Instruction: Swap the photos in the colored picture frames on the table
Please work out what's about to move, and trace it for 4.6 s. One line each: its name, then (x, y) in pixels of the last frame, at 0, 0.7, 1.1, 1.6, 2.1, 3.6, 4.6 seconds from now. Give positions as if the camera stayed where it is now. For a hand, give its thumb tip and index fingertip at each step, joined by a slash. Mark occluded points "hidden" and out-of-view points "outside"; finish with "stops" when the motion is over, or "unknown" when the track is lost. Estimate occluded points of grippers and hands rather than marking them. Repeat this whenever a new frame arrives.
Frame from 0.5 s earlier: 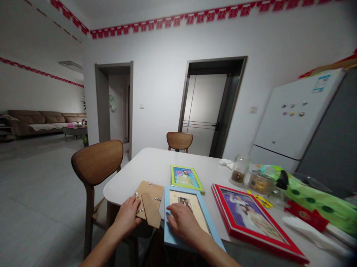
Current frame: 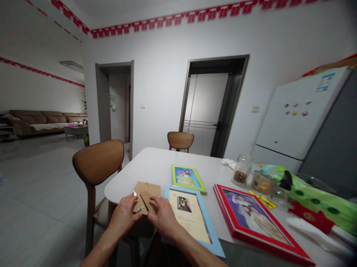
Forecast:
brown backing board of the blue frame: (146, 199) (187, 213) (188, 215) (190, 217) (188, 216) (185, 221) (185, 220)
left hand: (138, 212)/(139, 198) (188, 238)/(184, 224) (188, 255)/(184, 232) (186, 252)/(182, 234) (185, 252)/(182, 234) (185, 252)/(181, 236) (187, 258)/(183, 228)
right hand: (152, 214)/(150, 199) (202, 234)/(196, 222) (201, 225)/(196, 218) (201, 215)/(197, 216) (195, 233)/(190, 225) (182, 201)/(178, 198) (183, 193)/(183, 195)

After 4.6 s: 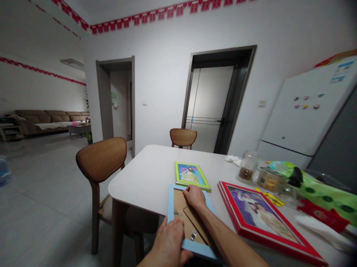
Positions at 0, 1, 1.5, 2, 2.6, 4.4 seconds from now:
light blue picture frame: (191, 218) (193, 220) (223, 198) (262, 207) (264, 213) (264, 213)
lime green picture frame: (191, 176) (191, 176) (191, 176) (191, 176) (191, 176) (189, 199)
left hand: (191, 256)/(187, 226) (197, 261)/(198, 232) (240, 213)/(228, 201) (248, 227)/(247, 212) (208, 214)/(203, 200) (184, 215)/(170, 196)
right hand: (186, 191)/(187, 193) (200, 189)/(198, 190) (227, 207)/(216, 197) (285, 208)/(280, 201) (216, 191)/(210, 183) (198, 233)/(192, 212)

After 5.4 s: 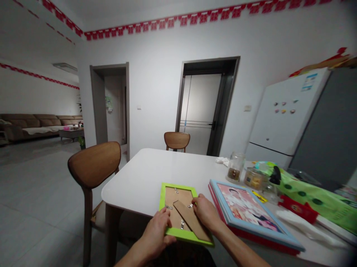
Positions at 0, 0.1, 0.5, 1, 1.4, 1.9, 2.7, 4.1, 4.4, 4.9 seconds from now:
brown backing board of the green frame: (182, 211) (181, 210) (176, 207) (176, 207) (179, 206) (169, 215) (169, 212) (148, 202) (137, 203) (137, 203)
blue bridal photo with cream back: (186, 175) (186, 175) (186, 175) (186, 175) (186, 175) (186, 175) (186, 175) (186, 175) (183, 202) (164, 186)
left hand: (173, 240)/(173, 226) (174, 242)/(172, 229) (173, 241)/(172, 229) (172, 240)/(172, 229) (174, 243)/(173, 227) (174, 245)/(171, 229) (174, 246)/(171, 229) (140, 199)/(141, 189) (197, 228)/(192, 204) (161, 198)/(162, 182)
right hand: (195, 203)/(193, 206) (194, 202)/(192, 205) (184, 228)/(177, 230) (179, 225)/(177, 227) (168, 205)/(166, 206) (173, 196)/(173, 195) (181, 223)/(181, 210) (201, 207)/(202, 196) (200, 202)/(203, 191) (199, 206)/(202, 196)

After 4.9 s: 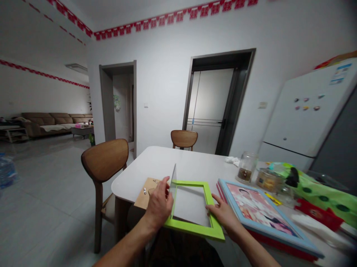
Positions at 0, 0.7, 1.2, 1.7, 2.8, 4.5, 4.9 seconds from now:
brown backing board of the green frame: (150, 194) (150, 194) (150, 194) (150, 194) (150, 194) (140, 199) (147, 196)
blue bridal photo with cream back: (172, 182) (168, 200) (169, 200) (167, 194) hidden (189, 204) (194, 207)
left hand: (169, 193)/(170, 178) (154, 211)/(156, 197) (170, 215)/(176, 210) (165, 201)/(171, 197) (180, 213)/(178, 199) (165, 234)/(165, 205) (149, 212)/(153, 203)
right hand: (207, 204)/(210, 194) (211, 213)/(209, 207) (206, 215)/(206, 208) (202, 214)/(201, 205) unknown

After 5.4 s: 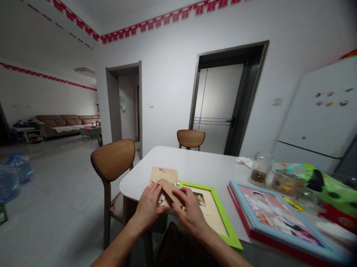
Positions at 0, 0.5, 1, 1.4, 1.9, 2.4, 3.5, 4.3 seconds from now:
lime green picture frame: (205, 211) (205, 211) (200, 208) (200, 210) (200, 208) (200, 211) (200, 218) (207, 203)
brown backing board of the green frame: (164, 186) (205, 211) (202, 207) (200, 208) (200, 207) (199, 207) (198, 216) (208, 202)
left hand: (166, 208)/(164, 188) (206, 230)/(203, 217) (198, 239)/(196, 225) (196, 237)/(194, 222) (194, 237)/(194, 219) (194, 240)/(193, 224) (194, 251)/(195, 234) (199, 230)/(205, 218)
right hand: (177, 203)/(172, 193) (222, 226)/(215, 216) (215, 226)/(209, 217) (212, 209)/(210, 210) (207, 222)/(199, 216) (201, 219)/(192, 211) (193, 191)/(194, 194) (223, 193)/(219, 192)

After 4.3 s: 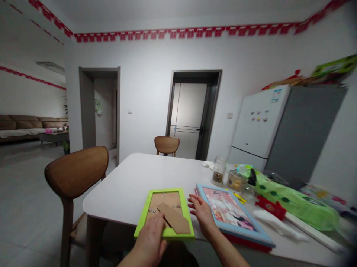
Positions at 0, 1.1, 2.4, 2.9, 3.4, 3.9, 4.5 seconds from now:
light blue picture frame: (229, 211) (229, 211) hidden (183, 192) (177, 184) stops
lime green picture frame: (166, 213) (239, 205) hidden (181, 176) (177, 172) stops
blue bridal photo with cream back: hidden (232, 204) hidden (180, 177) (173, 170) stops
red picture frame: (240, 240) (240, 240) hidden (183, 195) (175, 188) stops
left hand: (165, 241)/(171, 227) (217, 225)/(212, 208) unknown
right hand: (188, 198)/(186, 197) (255, 217)/(247, 217) unknown

